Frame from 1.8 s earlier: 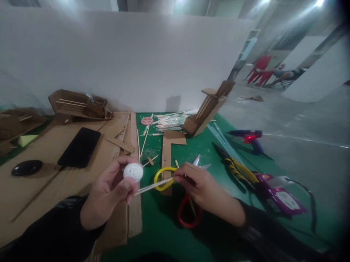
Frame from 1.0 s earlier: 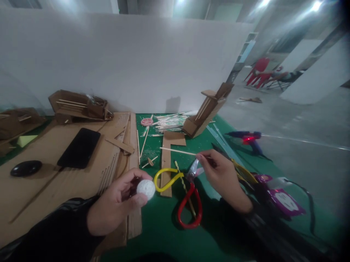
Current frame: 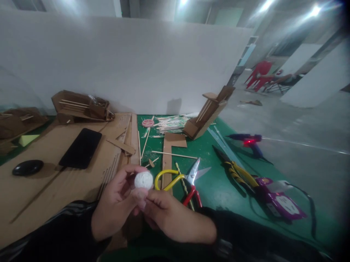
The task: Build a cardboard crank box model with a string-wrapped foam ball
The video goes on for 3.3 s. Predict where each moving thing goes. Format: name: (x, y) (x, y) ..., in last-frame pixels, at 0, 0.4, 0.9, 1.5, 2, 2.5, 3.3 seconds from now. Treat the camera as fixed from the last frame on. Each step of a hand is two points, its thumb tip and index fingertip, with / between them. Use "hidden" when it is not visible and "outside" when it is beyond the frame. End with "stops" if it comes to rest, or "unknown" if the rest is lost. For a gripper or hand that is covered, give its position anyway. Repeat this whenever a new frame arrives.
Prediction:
white string-wrapped foam ball: (143, 181) (150, 183) (157, 199) (152, 185) (154, 194) (158, 196) (150, 188)
left hand: (146, 184)/(142, 171) (153, 189)/(153, 174) (155, 207)/(150, 179) (151, 190)/(155, 176) (155, 200)/(157, 180) (153, 202)/(158, 197) (152, 188)/(152, 182)
right hand: (138, 201)/(141, 219) (163, 207)/(163, 214) (156, 185)/(153, 186) (158, 187)/(156, 191) (160, 197)/(157, 200) (157, 183)/(155, 189) (158, 179)/(158, 185)

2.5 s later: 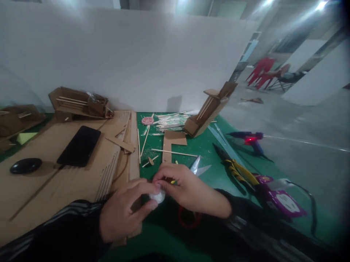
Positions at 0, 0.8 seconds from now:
white string-wrapped foam ball: (157, 195) (150, 186)
left hand: (153, 200)/(157, 195) (151, 187)/(152, 180)

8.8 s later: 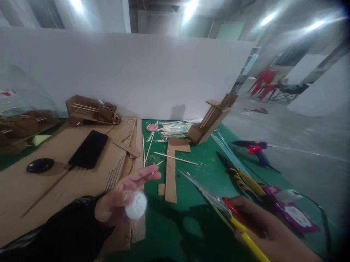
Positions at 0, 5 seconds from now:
scissors with red and yellow handles: (224, 209) (226, 186)
left hand: (131, 192)/(155, 168) (174, 214)/(169, 183)
right hand: (231, 228)/(223, 207) (185, 190)/(169, 181)

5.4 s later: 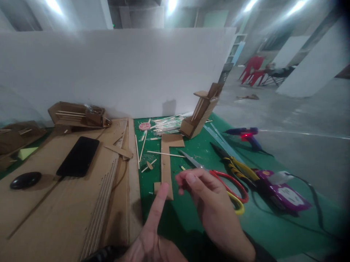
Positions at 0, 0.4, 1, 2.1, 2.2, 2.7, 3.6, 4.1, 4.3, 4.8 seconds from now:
white string-wrapped foam ball: hidden hidden (163, 249) (162, 249) (162, 249) (134, 261) (152, 241) (167, 226) (169, 223) (169, 216)
left hand: (160, 224)/(147, 177) (153, 211)/(153, 178) (152, 233)/(139, 177) (153, 237)/(147, 181) (154, 236)/(146, 180) (114, 257)/(152, 193) (143, 220)/(143, 180) (160, 216)/(162, 199) (161, 215)/(164, 212) (158, 211)/(161, 220)

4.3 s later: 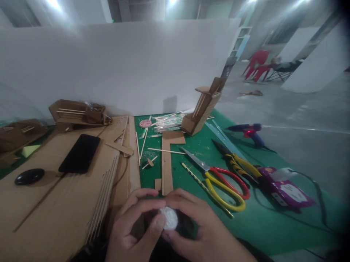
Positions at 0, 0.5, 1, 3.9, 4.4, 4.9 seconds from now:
white string-wrapped foam ball: (168, 218) (169, 212) (170, 211) (174, 216) stops
scissors with red and yellow handles: (211, 175) (211, 175) (211, 175) hidden hidden (234, 219)
left hand: (161, 211)/(163, 207) (158, 207)/(161, 215) (161, 203)/(164, 214) (174, 206)/(174, 215) (174, 208)/(174, 216) (170, 202)/(170, 210)
right hand: (166, 231)/(154, 215) (167, 223)/(156, 202) (167, 219)/(163, 212) unknown

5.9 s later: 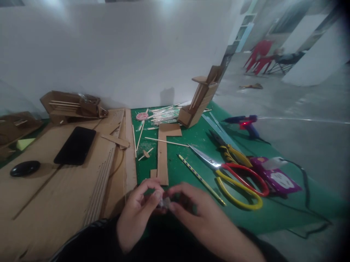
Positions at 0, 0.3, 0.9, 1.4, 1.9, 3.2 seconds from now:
white string-wrapped foam ball: (165, 203) (161, 203) (160, 202) (160, 199) (160, 195) hidden
left hand: (161, 189)/(162, 196) (158, 188)/(161, 193) (158, 188)/(160, 194) (152, 192)/(155, 199) unknown
right hand: (173, 198)/(170, 195) (157, 194)/(161, 203) (154, 211)/(149, 192) (160, 203)/(153, 186) (164, 202)/(153, 186) unknown

